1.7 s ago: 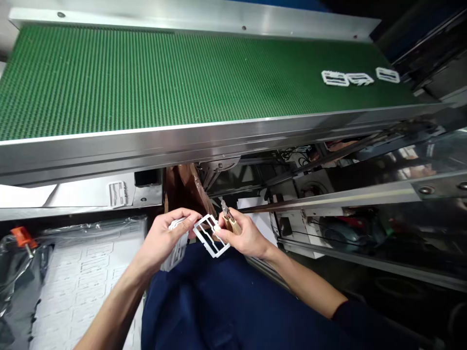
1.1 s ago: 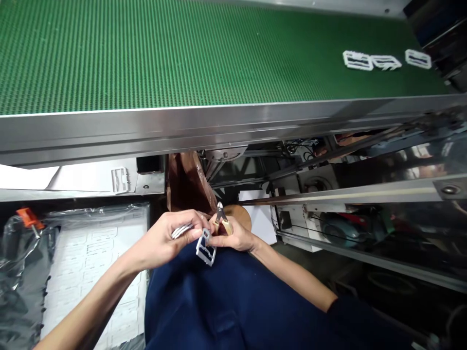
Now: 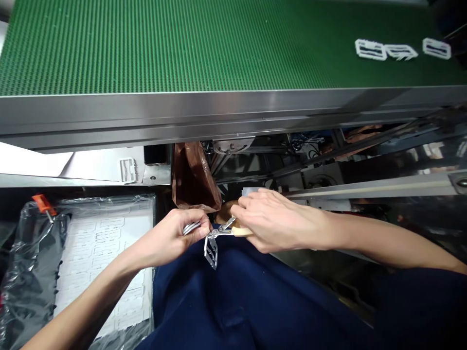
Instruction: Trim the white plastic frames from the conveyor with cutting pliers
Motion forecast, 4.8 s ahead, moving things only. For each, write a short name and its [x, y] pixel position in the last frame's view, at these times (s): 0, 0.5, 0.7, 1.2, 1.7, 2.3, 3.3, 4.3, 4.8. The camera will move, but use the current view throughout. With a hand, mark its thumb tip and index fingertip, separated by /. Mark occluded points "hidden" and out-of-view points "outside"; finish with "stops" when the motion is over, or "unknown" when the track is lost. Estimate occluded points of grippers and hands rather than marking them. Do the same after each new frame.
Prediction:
cutting pliers with cream handles: [231, 229] [227, 228] [231, 212] [236, 210] [232, 213] [234, 197] [226, 207] [238, 190] [195, 210]
stack of white plastic frames: [191, 228] [190, 229] [186, 232] [196, 235] [196, 237] [196, 220] [195, 221] [189, 221] [187, 210]
white plastic frame: [211, 251] [210, 253] [209, 249] [201, 230] [200, 232] [196, 214] [194, 215] [224, 196] hidden
left hand: [212, 229]/[204, 238] [211, 228]/[204, 237] [209, 223]/[208, 230] [198, 204]/[212, 207] [198, 206]/[214, 209] [183, 189]/[201, 186] [178, 191]/[197, 187] [194, 195]/[202, 193] [180, 187]/[191, 190]
right hand: [251, 228]/[247, 221] [245, 224]/[246, 223] [240, 220]/[246, 218] [239, 214]/[239, 209] [236, 216]/[238, 210] [224, 202]/[229, 207] [215, 216]/[220, 218] [235, 189]/[224, 198] [181, 224]/[191, 212]

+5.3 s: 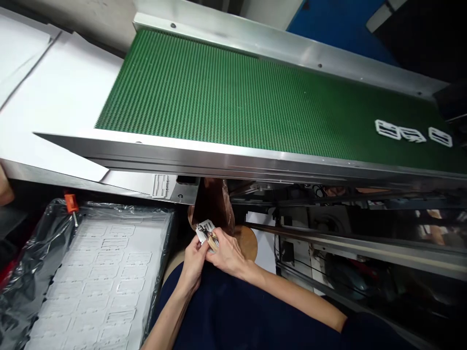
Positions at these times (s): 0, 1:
cutting pliers with cream handles: [212, 239] [200, 223]
stack of white plastic frames: [204, 231] [57, 103]
left hand: [216, 240]/[214, 233] [41, 95]/[35, 94]
right hand: [208, 250]/[211, 238] [189, 220]/[194, 210]

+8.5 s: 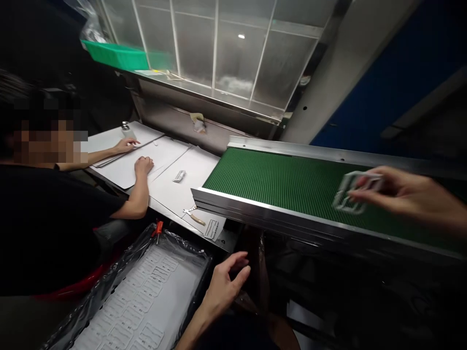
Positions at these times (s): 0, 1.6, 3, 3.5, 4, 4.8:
cutting pliers with cream handles: [194, 215] [193, 246] [283, 306] [280, 321] [294, 337] [311, 340]
white plastic frame: hidden [177, 303] [246, 332] outside outside outside
left hand: [246, 269]/[246, 255] [173, 284]/[176, 296] [237, 308]/[231, 313] [249, 329]/[247, 341] unknown

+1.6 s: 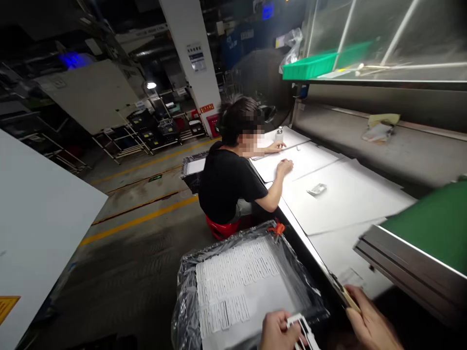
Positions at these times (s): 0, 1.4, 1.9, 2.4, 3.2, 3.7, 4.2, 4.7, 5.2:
white plastic frame: [303, 333] outside outside outside hidden hidden outside outside outside
left hand: [305, 310]/[300, 322] outside outside unknown
right hand: [343, 299]/[337, 283] outside outside unknown

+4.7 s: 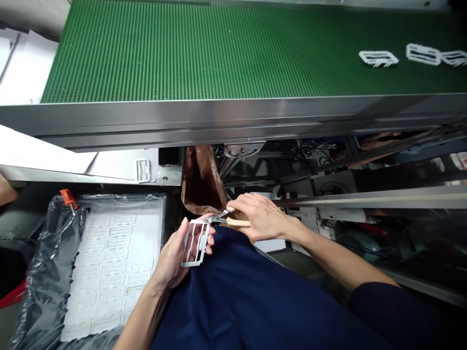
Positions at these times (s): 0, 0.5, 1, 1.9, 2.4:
white plastic frame: [196, 243] [194, 246] [194, 248] [191, 228] [190, 225]
left hand: [190, 220]/[210, 217] [189, 223]/[208, 219] [191, 224]/[210, 222] [180, 212]/[197, 202] [177, 210]/[194, 199]
right hand: [232, 226]/[230, 212] [237, 226]/[233, 217] [239, 228]/[237, 225] [218, 228]/[221, 223] [213, 236]/[216, 230]

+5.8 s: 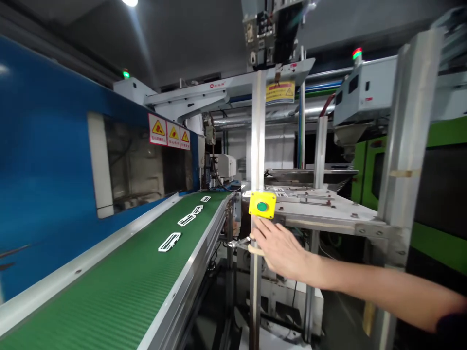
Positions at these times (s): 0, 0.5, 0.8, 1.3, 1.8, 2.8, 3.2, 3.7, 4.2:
cutting pliers with cream handles: [247, 245] [189, 231] [165, 225] outside outside outside outside outside outside
white plastic frame: [169, 242] [169, 242] [166, 241] outside outside outside hidden hidden hidden

